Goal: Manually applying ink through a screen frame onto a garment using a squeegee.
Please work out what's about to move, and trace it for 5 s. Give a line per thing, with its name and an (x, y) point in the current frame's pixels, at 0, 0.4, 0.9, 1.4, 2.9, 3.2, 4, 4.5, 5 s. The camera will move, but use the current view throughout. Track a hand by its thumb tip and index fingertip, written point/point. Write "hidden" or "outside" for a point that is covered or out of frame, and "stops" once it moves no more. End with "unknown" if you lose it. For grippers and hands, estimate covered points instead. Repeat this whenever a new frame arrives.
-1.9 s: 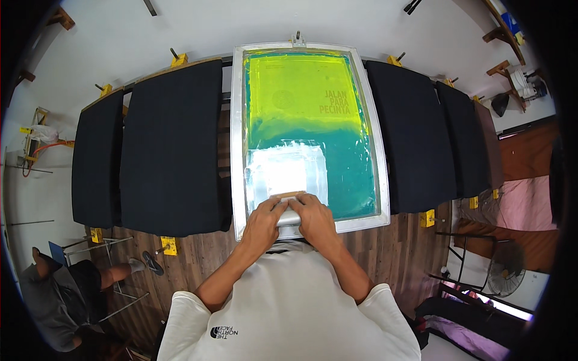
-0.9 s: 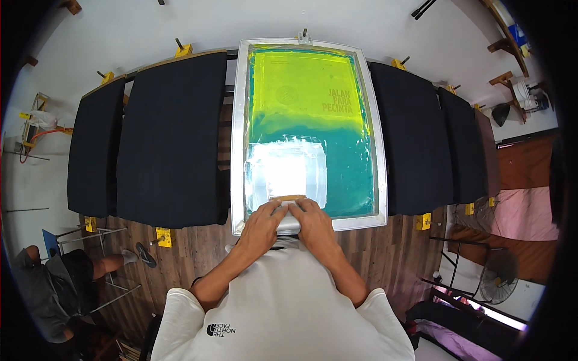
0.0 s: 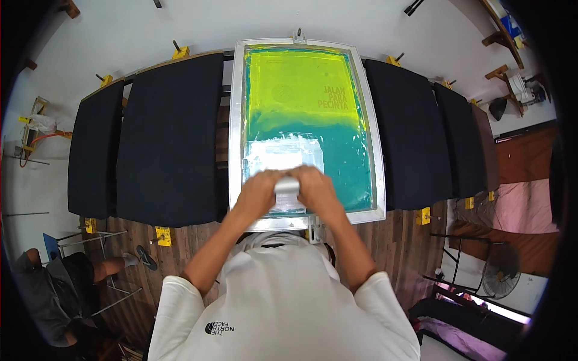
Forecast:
aluminum-handled squeegee: (287, 189) (283, 166) (287, 212) (286, 163) (286, 175) (287, 177) (285, 182) (287, 187) (285, 195)
left hand: (270, 189)/(285, 176) (268, 169)/(279, 158) (269, 225)/(283, 203) (270, 170)/(283, 158) (271, 187)/(284, 167) (268, 187)/(283, 168) (269, 192)/(282, 175) (270, 199)/(283, 181) (267, 206)/(282, 183)
right hand: (300, 185)/(289, 175) (295, 168)/(286, 157) (303, 221)/(291, 203) (302, 166)/(290, 155) (302, 184)/(291, 168) (300, 181)/(291, 168) (301, 190)/(289, 175) (303, 197)/(291, 180) (300, 198)/(291, 184)

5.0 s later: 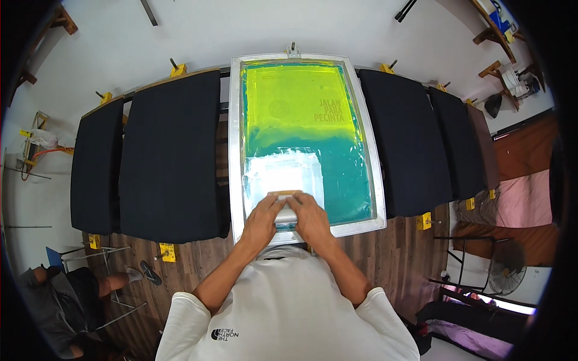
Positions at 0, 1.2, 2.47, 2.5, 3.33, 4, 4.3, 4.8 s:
aluminum-handled squeegee: (286, 208) (290, 225) (291, 215) (291, 219) (275, 209) (287, 199) (286, 195) (286, 190)
left hand: (269, 221)/(282, 198) (272, 240)/(285, 216) (276, 222)/(285, 207) (277, 227)/(286, 213) (260, 222)/(275, 200) (271, 208)/(287, 191) (271, 202)/(284, 185) (273, 198)/(285, 183)
right hand: (301, 212)/(291, 198) (307, 232)/(295, 215) (306, 222)/(295, 208) (306, 227)/(296, 213) (289, 212)/(282, 203) (303, 207)/(291, 193) (301, 200)/(293, 188) (303, 196)/(291, 184)

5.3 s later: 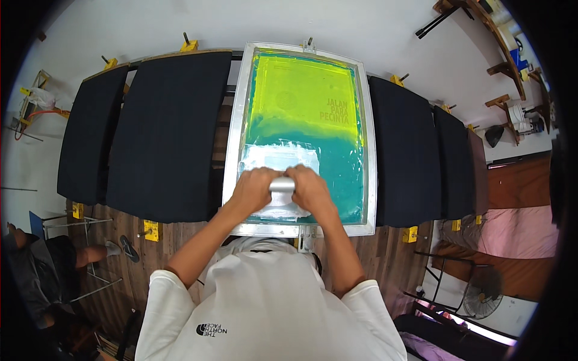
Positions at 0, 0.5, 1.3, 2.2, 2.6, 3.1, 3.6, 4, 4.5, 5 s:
aluminum-handled squeegee: (283, 184) (286, 213) (281, 195) (282, 218) (281, 165) (279, 216) (283, 184) (283, 215) (280, 182) (280, 183)
left hand: (267, 186)/(282, 175) (266, 220)/(281, 206) (268, 197)/(280, 185) (264, 229)/(280, 211) (267, 172)/(277, 162) (263, 223)/(274, 209) (264, 190)/(277, 176) (264, 219)/(276, 207) (263, 185)/(278, 172) (259, 191)/(276, 173)
right hand: (296, 188)/(288, 178) (300, 222)/(289, 205) (295, 202)/(286, 185) (295, 227)/(288, 209) (294, 172)/(287, 161) (297, 225)/(287, 210) (297, 192)/(289, 179) (300, 222)/(291, 207) (293, 186)/(288, 173) (293, 190)/(287, 176)

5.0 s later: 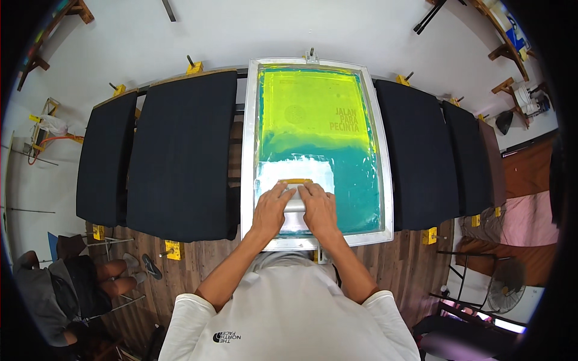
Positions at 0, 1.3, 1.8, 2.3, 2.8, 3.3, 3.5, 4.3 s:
aluminum-handled squeegee: (295, 198) (296, 212) (296, 220) (297, 227) (300, 237) (296, 178) (297, 205) (298, 198)
left hand: (275, 207)/(290, 188) (278, 224)/(294, 204) (277, 230)/(294, 211) (278, 240)/(295, 219) (280, 245)/(297, 226) (279, 184)/(292, 172) (283, 212)/(293, 199) (280, 205)/(295, 189)
right hand: (308, 204)/(301, 190) (310, 217)/(303, 205) (308, 223)/(303, 213) (310, 232)/(303, 219) (312, 239)/(306, 227) (311, 182)/(304, 172) (312, 211)/(305, 201) (311, 204)/(304, 193)

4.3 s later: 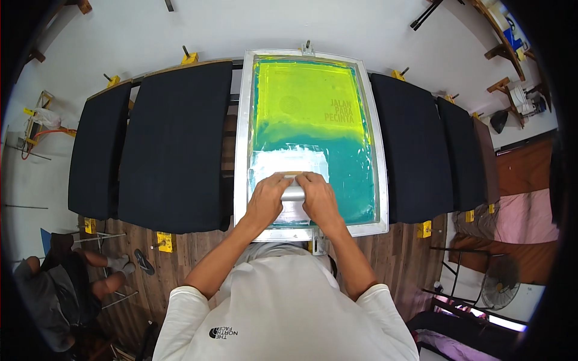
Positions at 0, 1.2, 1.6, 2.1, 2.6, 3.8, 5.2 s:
aluminum-handled squeegee: (293, 189) (291, 207) (292, 218) (295, 200) (292, 189) (296, 181) (295, 165)
left hand: (275, 196)/(290, 179) (273, 219)/(290, 198) (275, 228)/(289, 209) (281, 202)/(294, 191) (275, 196)/(286, 182) (280, 182)/(288, 176) (277, 172)/(287, 163)
right hand: (306, 195)/(299, 184) (305, 212)/(298, 199) (306, 221)/(300, 211) (309, 201)/(301, 192) (305, 196)/(299, 184) (309, 181)/(301, 173) (308, 171)/(297, 161)

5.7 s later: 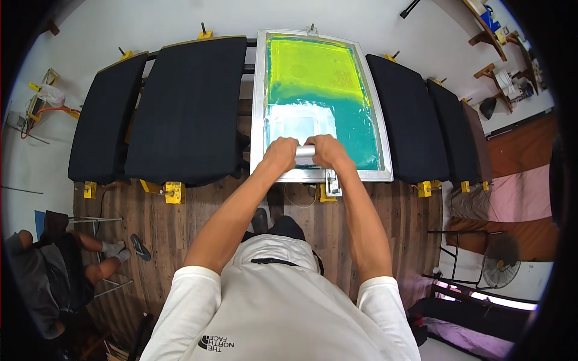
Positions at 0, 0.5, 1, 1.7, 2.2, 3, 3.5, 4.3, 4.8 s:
aluminum-handled squeegee: (304, 152) (306, 129) (308, 148) (300, 123) (302, 144) (304, 162) (304, 170) stops
left hand: (287, 158)/(296, 150) (293, 133)/(301, 127) (294, 150)/(301, 145) (283, 128)/(295, 123) (285, 150)/(296, 143) (286, 170)/(298, 156) (294, 179)/(299, 161) (290, 181)/(299, 160) (288, 180)/(298, 161)
right hand: (319, 156)/(307, 147) (319, 134)/(312, 127) (320, 151)/(312, 143) (314, 129)/(306, 123) (316, 150)/(308, 143) (334, 198)/(334, 199) (332, 195)/(324, 204) (328, 198)/(323, 208) (328, 201)/(323, 212)

